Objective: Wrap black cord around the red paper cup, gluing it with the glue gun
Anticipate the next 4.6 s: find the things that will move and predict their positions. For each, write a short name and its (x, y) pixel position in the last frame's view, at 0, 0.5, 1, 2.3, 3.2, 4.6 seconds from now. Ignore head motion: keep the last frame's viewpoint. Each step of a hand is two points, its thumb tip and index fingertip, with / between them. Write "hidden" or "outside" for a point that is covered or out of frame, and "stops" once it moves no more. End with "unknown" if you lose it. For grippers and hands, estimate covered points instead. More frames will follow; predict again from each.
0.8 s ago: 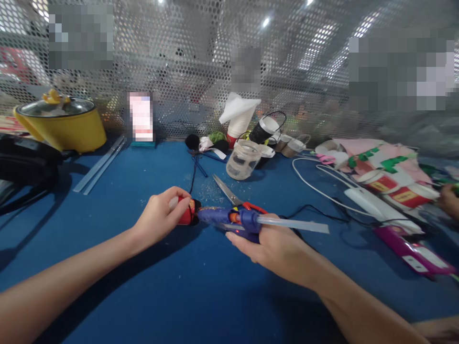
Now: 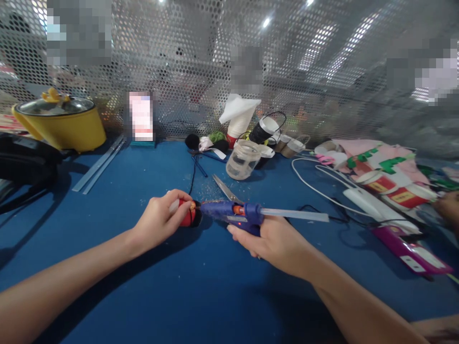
red paper cup: (187, 214) (189, 218) (190, 217) (187, 210) (193, 216) (192, 225)
blue hot glue gun: (235, 213) (236, 208) (235, 205) (275, 134) (262, 147) (262, 147)
black cord: (193, 181) (193, 181) (193, 181) (193, 181) (193, 181) (209, 194)
left hand: (190, 203)/(191, 203) (189, 210)/(192, 206) (188, 211)/(192, 208) (186, 202)/(188, 199) (192, 219)/(199, 217) (197, 209)/(193, 207)
right hand: (231, 229)/(239, 242) (230, 224)/(238, 234) (228, 220)/(239, 232) (266, 143)/(264, 149) (196, 181)/(191, 206) (205, 176)/(210, 185)

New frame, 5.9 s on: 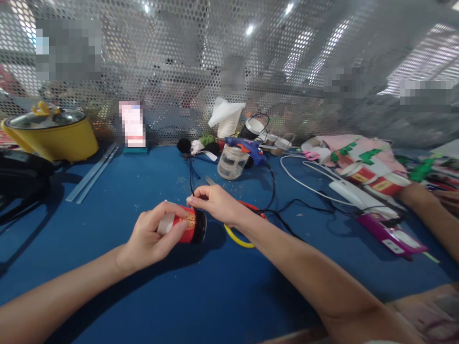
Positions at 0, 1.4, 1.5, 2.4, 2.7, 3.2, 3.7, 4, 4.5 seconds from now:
red paper cup: (187, 226) (172, 208) (173, 210) (184, 217) (182, 222) (179, 219) stops
blue hot glue gun: (247, 148) (247, 148) (247, 148) (247, 148) (247, 148) (247, 148) (247, 146) (259, 136) (226, 205)
black cord: (192, 191) (184, 186) (185, 187) (188, 191) (188, 192) (183, 187) stops
left hand: (183, 223)/(185, 219) (174, 188)/(171, 192) (176, 191)/(173, 194) (186, 208)/(190, 201) (186, 211)/(193, 210) (184, 203)/(181, 209) stops
right hand: (186, 199)/(193, 207) (184, 214)/(195, 213) (183, 219)/(196, 219) (200, 209)/(205, 219) (197, 215)/(203, 225) (253, 147)/(252, 156) (245, 148)/(247, 154) (248, 154)/(247, 153) (220, 224)/(223, 224)

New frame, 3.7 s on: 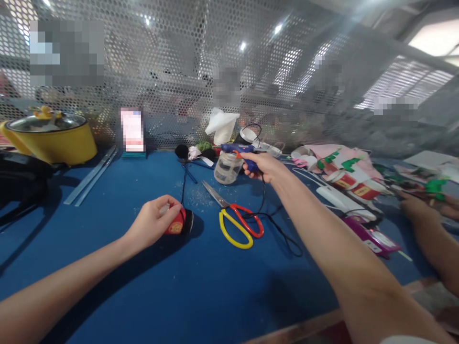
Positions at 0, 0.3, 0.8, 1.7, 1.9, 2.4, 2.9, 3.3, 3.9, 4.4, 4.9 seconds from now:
blue hot glue gun: (242, 153) (254, 144) (224, 208) (222, 216) (223, 215) (222, 216) (223, 217) (223, 218) (224, 221) stops
right hand: (240, 155)/(243, 161) (243, 161)/(243, 160) (218, 226)/(221, 226) (220, 229)/(218, 231) (220, 227)/(218, 229) (220, 229)/(219, 233) (219, 230)/(220, 233) (220, 233)/(223, 239) (221, 234)/(224, 241) (223, 236)/(224, 240) (223, 238)/(222, 237)

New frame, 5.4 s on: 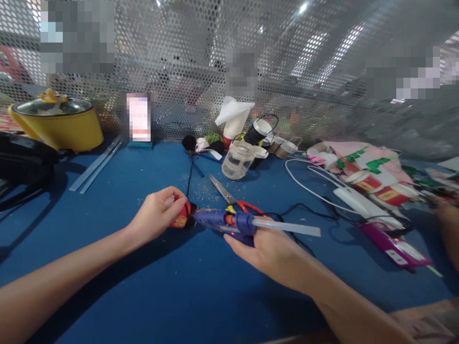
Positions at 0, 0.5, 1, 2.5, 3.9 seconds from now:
blue hot glue gun: (228, 222) (230, 219) (231, 210) (231, 214) (229, 202)
left hand: (186, 199)/(184, 206) (186, 199)/(184, 206) (187, 207)/(187, 210) (187, 203)/(185, 209) (186, 208)/(186, 212)
right hand: (230, 234)/(227, 233) (228, 232)/(229, 237) (227, 222)/(229, 228) (229, 227)/(228, 232) (224, 220)/(235, 227)

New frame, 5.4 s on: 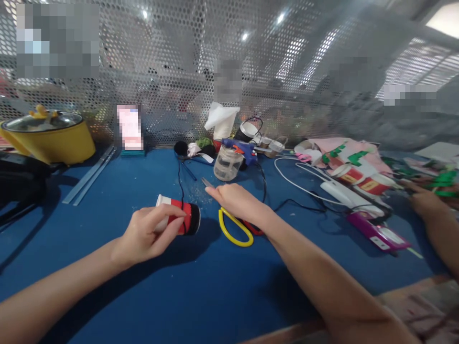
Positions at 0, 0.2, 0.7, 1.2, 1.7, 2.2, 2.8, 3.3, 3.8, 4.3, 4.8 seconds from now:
red paper cup: (181, 217) (185, 221) (183, 224) (179, 228) (187, 233) (188, 233) (188, 233) (176, 218) (175, 214) (176, 213) (174, 208)
black cord: (180, 186) (180, 186) (198, 199) (201, 201) (200, 205) (200, 206) (194, 200) (186, 190) (181, 187) (182, 186) (176, 184)
left hand: (178, 218)/(183, 217) (182, 224)/(188, 224) (185, 211)/(184, 213) (185, 206)/(180, 211) (191, 219)/(188, 224) (188, 223)/(188, 226) (184, 230)/(187, 232) (179, 198)/(176, 200) (179, 199)/(175, 196) (179, 203)/(176, 198) (175, 195)/(175, 183)
right hand: (202, 186)/(216, 205) (198, 189)/(194, 207) (196, 189)/(191, 195) (201, 186)/(198, 194) (197, 191)/(196, 199) (196, 193)/(195, 202) (191, 204)/(194, 214) (198, 193)/(198, 201) (187, 216)/(189, 216) (189, 216)/(193, 216) (189, 209)/(197, 211)

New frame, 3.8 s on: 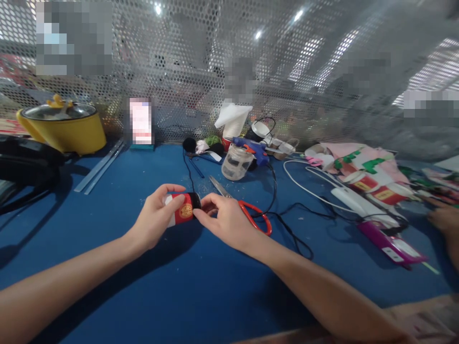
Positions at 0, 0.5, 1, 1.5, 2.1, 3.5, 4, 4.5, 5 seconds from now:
red paper cup: (184, 208) (184, 207) (183, 202) (191, 217) stops
blue hot glue gun: (250, 148) (250, 148) (250, 148) (250, 148) (250, 148) (234, 211) (234, 217) (233, 218) (236, 212)
left hand: (188, 194)/(184, 190) (188, 198)/(185, 193) (185, 189)/(185, 177) (195, 214)/(203, 206) (188, 205)/(190, 208) (189, 203)/(190, 205) (189, 203)/(188, 205) (189, 204)/(189, 206) (190, 208)/(191, 209)
right hand: (195, 211)/(197, 211) (197, 211)/(201, 212) (199, 204)/(206, 207) (208, 189)/(190, 190) (267, 138)/(267, 146) (227, 223)/(229, 227) (228, 229)/(233, 236) (228, 230)/(239, 242) (230, 225)/(240, 239)

